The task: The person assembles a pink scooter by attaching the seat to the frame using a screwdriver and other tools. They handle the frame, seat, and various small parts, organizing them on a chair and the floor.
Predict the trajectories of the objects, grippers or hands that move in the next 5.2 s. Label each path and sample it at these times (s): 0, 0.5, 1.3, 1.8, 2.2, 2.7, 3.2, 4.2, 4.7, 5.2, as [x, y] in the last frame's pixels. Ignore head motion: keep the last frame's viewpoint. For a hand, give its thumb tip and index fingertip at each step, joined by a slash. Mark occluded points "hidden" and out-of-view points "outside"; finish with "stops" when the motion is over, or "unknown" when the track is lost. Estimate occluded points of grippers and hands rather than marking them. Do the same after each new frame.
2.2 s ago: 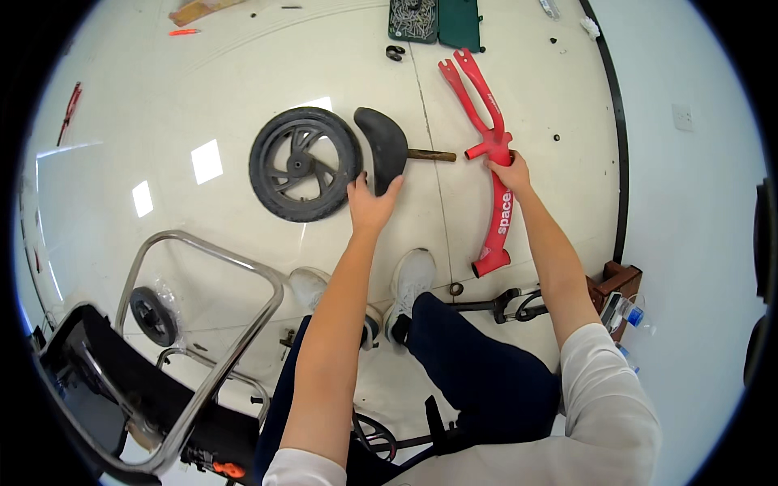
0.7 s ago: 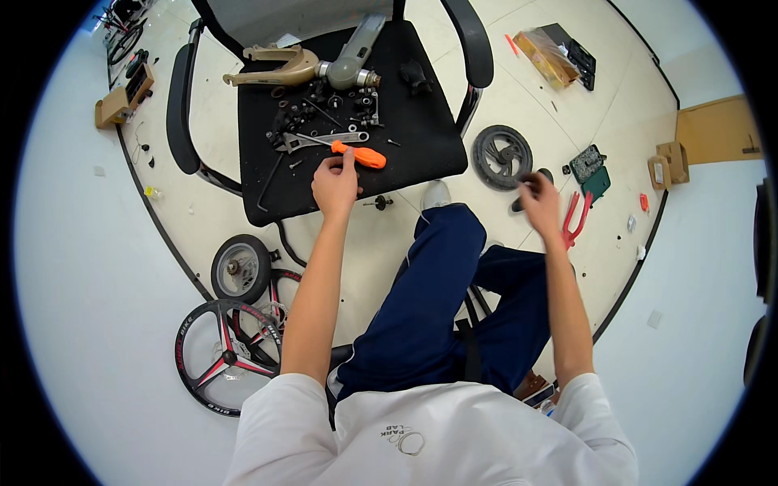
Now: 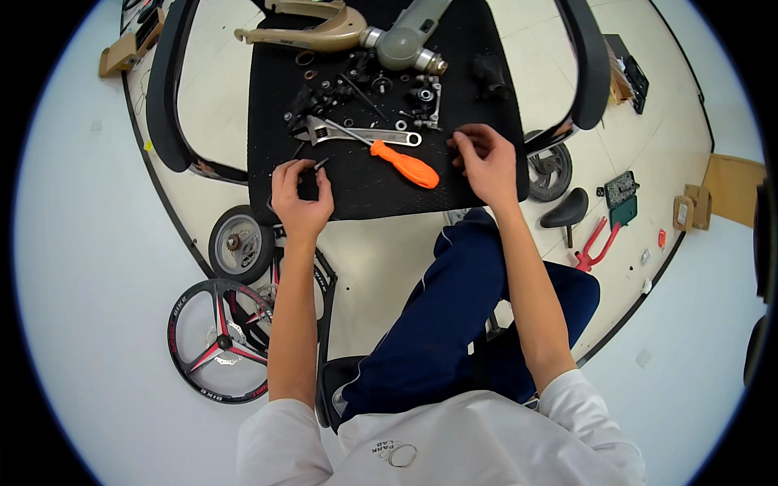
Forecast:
black stem clamp: [489, 75] [489, 75] [489, 75] [489, 75] [489, 75] [489, 75] [491, 65] [566, 201] [512, 245] [519, 242]
black hex key: [295, 154] [295, 154] [295, 154] [295, 154] [295, 154] [295, 154] [292, 166] [278, 167] stops
small dark bolt: [320, 164] [326, 158] [340, 161] [335, 160] [338, 161] hidden hidden hidden hidden hidden
left hand: [320, 170]/[310, 163] [327, 169]/[318, 163] [338, 165]/[325, 154] [335, 167]/[317, 150] [342, 164]/[321, 148] [310, 191]/[295, 180] [283, 182]/[275, 181] [304, 224]/[290, 215] [357, 176]/[349, 165] [429, 118]/[408, 85]
right hand: [456, 137]/[456, 135] [455, 145]/[460, 139] [455, 153]/[456, 144] [460, 146]/[460, 136] [467, 135]/[458, 129] [440, 149]/[448, 178] [477, 71]/[518, 78] [564, 202]/[557, 197] [512, 246]/[513, 254] [516, 248]/[525, 252]

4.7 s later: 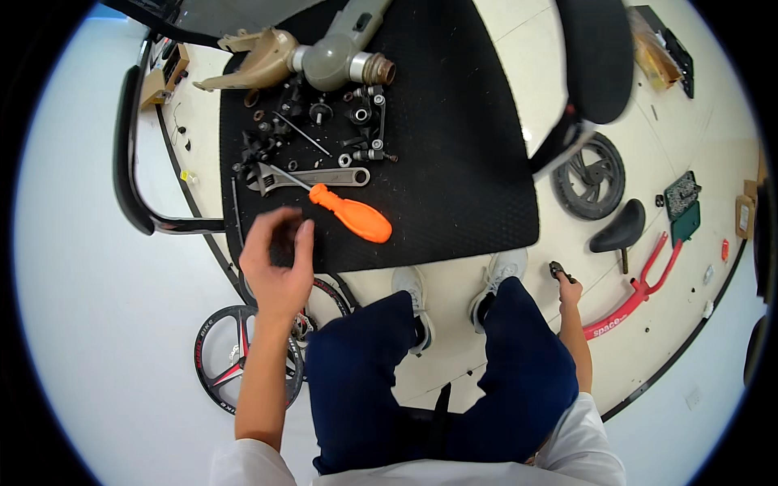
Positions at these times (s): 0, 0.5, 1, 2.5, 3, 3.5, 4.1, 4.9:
black stem clamp: [559, 271] [569, 266] hidden [539, 263] stops
bunch of black brake parts: [367, 124] [370, 120] [252, 222] [249, 5] outside [285, 10] [277, 23] [277, 23]
cluster of black fittings: [260, 146] [260, 146] [260, 146] [344, 12] [339, 8] [315, 32] stops
handful of bolts: hidden hidden [368, 145] [368, 145] [368, 145] [368, 145] [376, 146] [387, 147]
left hand: [308, 222]/[299, 210] [392, 138]/[358, 101] [273, 209]/[277, 183] [304, 22]/outside [326, 18]/outside [324, 12]/outside outside outside
right hand: [559, 272]/[561, 281] [565, 272]/[576, 277] [532, 238]/[542, 244] [362, 25]/outside [361, 4]/outside [341, 25]/[338, 15] [330, 133]/[330, 115] [386, 127]/[394, 106]

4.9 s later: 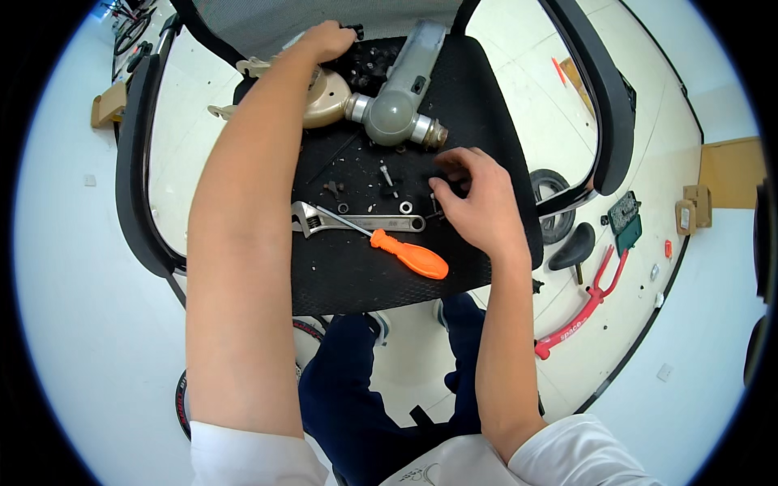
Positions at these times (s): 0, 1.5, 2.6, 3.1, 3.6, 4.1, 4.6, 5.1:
black round cap with bolt: [388, 185] [388, 185] [388, 185] [392, 181] [395, 185] [359, 169] [362, 166] [362, 179]
left hand: [354, 31]/[340, 28] [337, 197]/[324, 183] [404, 204]/[402, 184] [389, 186]/[385, 165] [376, 181]/[380, 175] [349, 180]/[367, 149] [345, 171]/[373, 143] [351, 169]/[371, 144]
right hand: [437, 184]/[439, 165] [456, 220]/[447, 204] [455, 201]/[449, 188] [442, 209]/[441, 195] [444, 208]/[440, 198] [442, 207]/[440, 196] [442, 206]/[441, 196] [444, 195]/[442, 185]

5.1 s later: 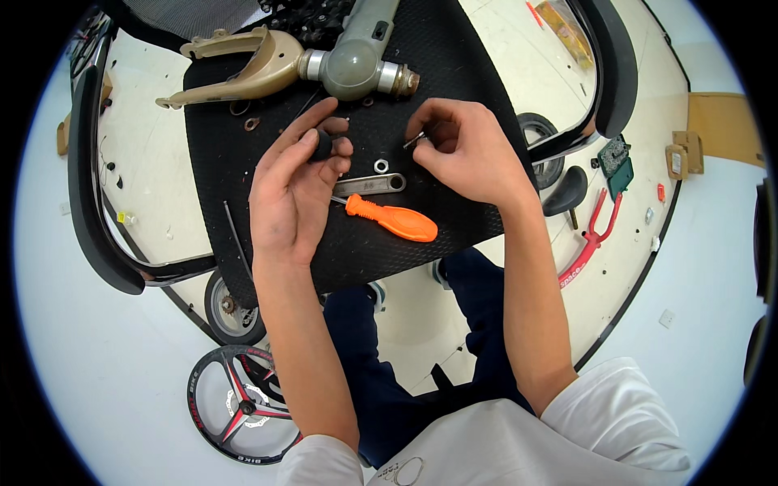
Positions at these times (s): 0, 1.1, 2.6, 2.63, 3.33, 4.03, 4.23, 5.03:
black hex key: [236, 237] [236, 237] [236, 237] [236, 237] [236, 237] [238, 241] [235, 209] [250, 275]
black round cap with bolt: [319, 145] [352, 134] [312, 106] stops
handful of bolts: [415, 142] [398, 124] hidden hidden hidden [390, 110] [400, 99] [446, 96]
left hand: [307, 136]/[328, 104] [366, 146]/[354, 120] [135, 244]/[177, 187] [134, 246]/[175, 190] [219, 208]/[224, 205] [243, 213]/[232, 207] [247, 206]/[233, 203] [244, 205]/[240, 202]
right hand: [420, 148]/[416, 138] [428, 114]/[387, 105] [388, 108]/[374, 108] [385, 106]/[372, 107] [345, 117]/[350, 112] [400, 95]/[381, 89] [410, 101]/[395, 84] [443, 99]/[420, 84]

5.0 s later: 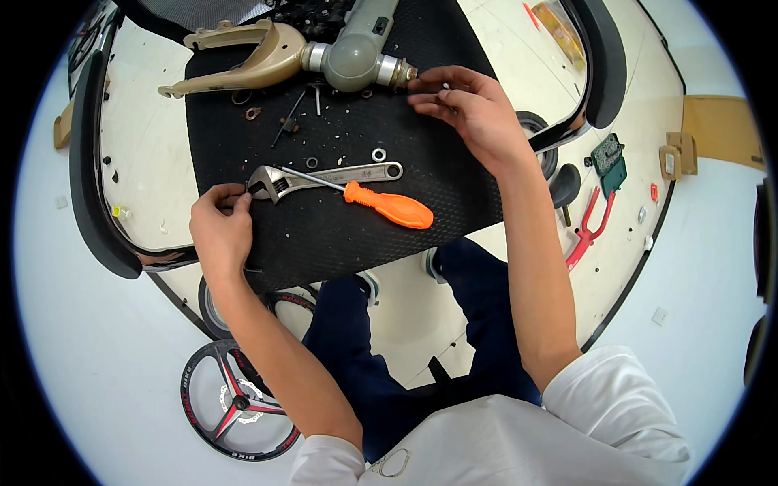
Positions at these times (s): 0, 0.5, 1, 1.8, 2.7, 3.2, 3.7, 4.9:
black seat with post: [565, 186] [565, 186] [565, 186] [565, 186] [565, 186] [565, 186] [569, 193] [557, 204]
black spoked wheel: [537, 143] [537, 143] [537, 143] [537, 143] [537, 143] [537, 143] [535, 152] [512, 163]
black hex key: [248, 261] [213, 195] [593, 277] [470, 213] stops
handful of bolts: [445, 89] [504, 168] [562, 255] [523, 238] [525, 245] [524, 238] stops
left hand: [243, 193]/[239, 190] [211, 193]/[205, 193] [569, 266]/[566, 254] [459, 216]/[456, 212] [463, 206]/[454, 207] [494, 179]/[474, 180] [505, 151]/[495, 150] [455, 202]/[440, 205]
right hand: [442, 92]/[419, 77] [502, 164]/[477, 140] [563, 252]/[553, 242] [508, 237]/[511, 241] [522, 250]/[517, 245] [525, 244]/[524, 244] [542, 191]/[538, 197] [537, 273]/[543, 284]

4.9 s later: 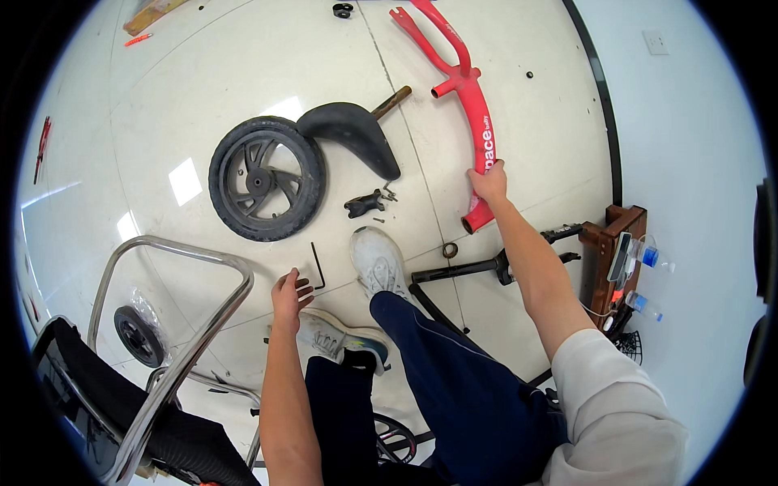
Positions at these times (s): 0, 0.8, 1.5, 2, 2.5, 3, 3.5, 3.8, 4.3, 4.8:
pink scooter frame: [475, 112] [428, 16] [164, 184] [151, 286] [138, 308] [139, 332] [185, 345] [170, 358] [170, 383] [161, 418]
black seat with post: [356, 129] [356, 129] [356, 129] [356, 129] [350, 130] [398, 46] hidden hidden hidden [294, 44]
left hand: [294, 269]/[298, 273] [319, 241]/[320, 229] [321, 387]/[232, 327] [198, 328]/[175, 316] [191, 338]/[174, 331] [179, 339]/[167, 328] [207, 330]/[190, 317] [203, 334]/[186, 324] [214, 349]/[189, 336] [211, 371]/[179, 354]
right hand: [470, 169]/[493, 166] [455, 150]/[419, 151] [209, 221]/[210, 238] [218, 239]/[237, 267] [346, 141]/[344, 97] [402, 18]/[428, 19] unknown

